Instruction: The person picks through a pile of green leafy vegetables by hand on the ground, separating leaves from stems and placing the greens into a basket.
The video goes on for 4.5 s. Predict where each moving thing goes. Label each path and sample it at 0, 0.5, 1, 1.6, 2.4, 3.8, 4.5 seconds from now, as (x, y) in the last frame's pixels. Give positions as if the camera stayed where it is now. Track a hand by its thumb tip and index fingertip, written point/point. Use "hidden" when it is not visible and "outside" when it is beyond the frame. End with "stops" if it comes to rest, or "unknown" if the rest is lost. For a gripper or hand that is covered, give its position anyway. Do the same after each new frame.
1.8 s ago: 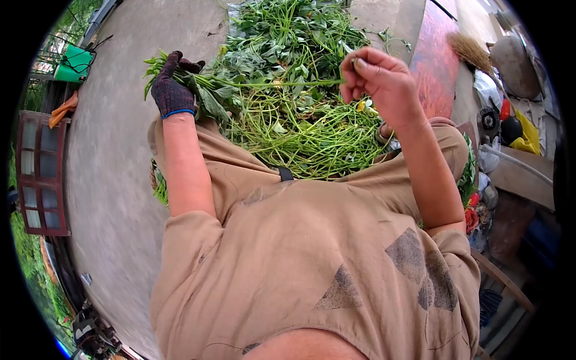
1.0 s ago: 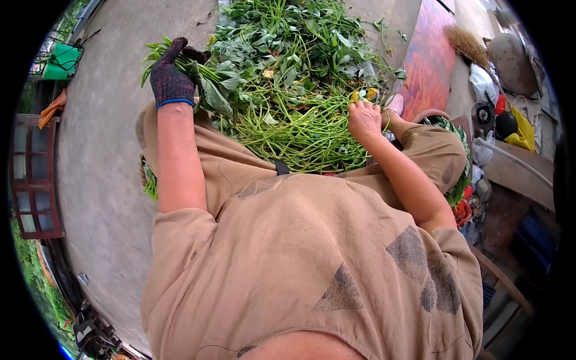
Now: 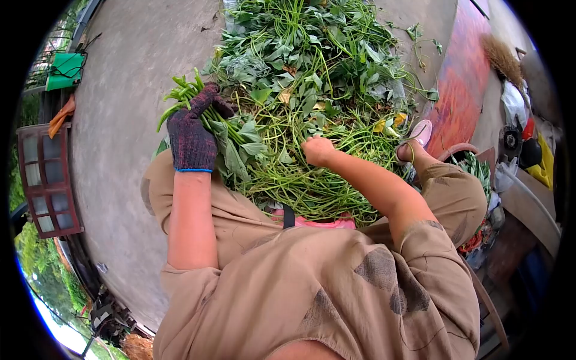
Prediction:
bunch of leafy green stalks: (212, 117) (227, 120) (242, 132) (266, 118) (272, 114) (337, 187) (268, 177)
leafy green vine sprig: hidden hidden hidden (376, 87) (384, 84) (370, 164) (352, 167)
left hand: (208, 93)/(214, 92) (228, 98)/(236, 96) (243, 103)/(252, 101) (271, 97)/(274, 97) (282, 95)/(285, 94) (344, 203)/(341, 190) (271, 158)/(283, 157)
right hand: (311, 151)/(308, 145) (307, 128)/(309, 113) (310, 134)/(315, 127) (365, 107)/(364, 104) (394, 97)/(395, 97) (353, 195)/(354, 186) (385, 181)/(388, 178)

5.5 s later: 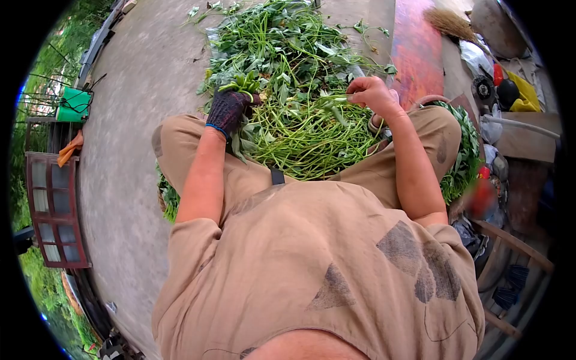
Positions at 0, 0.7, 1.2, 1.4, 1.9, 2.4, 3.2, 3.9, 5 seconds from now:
bunch of leafy green stalks: (241, 103) (265, 103) (275, 100) (301, 116) (258, 89) (255, 96) (285, 102) (284, 110) (285, 110)
long leafy green vine: hidden hidden hidden hidden (321, 82) (309, 85) (313, 87) (299, 94) (305, 93)
left hand: (257, 101)/(258, 97) (282, 107)/(282, 105) (291, 108)/(292, 108) (309, 128)/(311, 118) (270, 77)/(273, 75) (257, 78)/(265, 79) (287, 87)/(294, 94) (280, 89)/(290, 88) (289, 100)/(296, 101)
right hand: (350, 100)/(349, 95) (348, 81)/(346, 82) (324, 82)/(327, 99) (318, 94)/(320, 96) (329, 94)/(323, 93) (324, 89)/(322, 86) (317, 86)/(314, 91) (308, 110)/(307, 102) (316, 94)/(318, 91)

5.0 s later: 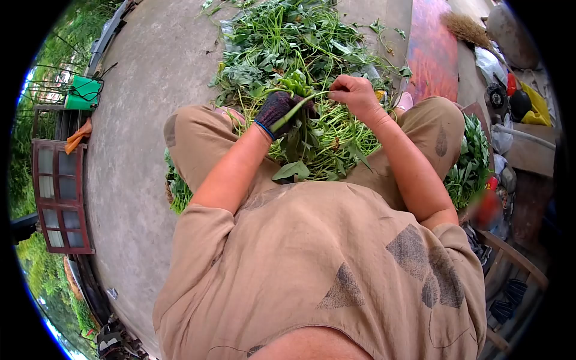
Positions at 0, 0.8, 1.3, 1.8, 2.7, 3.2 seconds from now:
long leafy green vine: (320, 94) (325, 103) (330, 113) (341, 126) (324, 104) (350, 94)
left hand: (304, 100)/(311, 100) (315, 99)/(319, 96) (315, 106)/(319, 103) (309, 108)/(305, 112) (305, 106)/(306, 108) (307, 120)/(312, 118)
right hand: (331, 95)/(333, 92) (326, 95)/(327, 94) (326, 99)/(326, 100) (327, 103)/(328, 103) (328, 107)/(327, 103) (347, 81)/(347, 82)

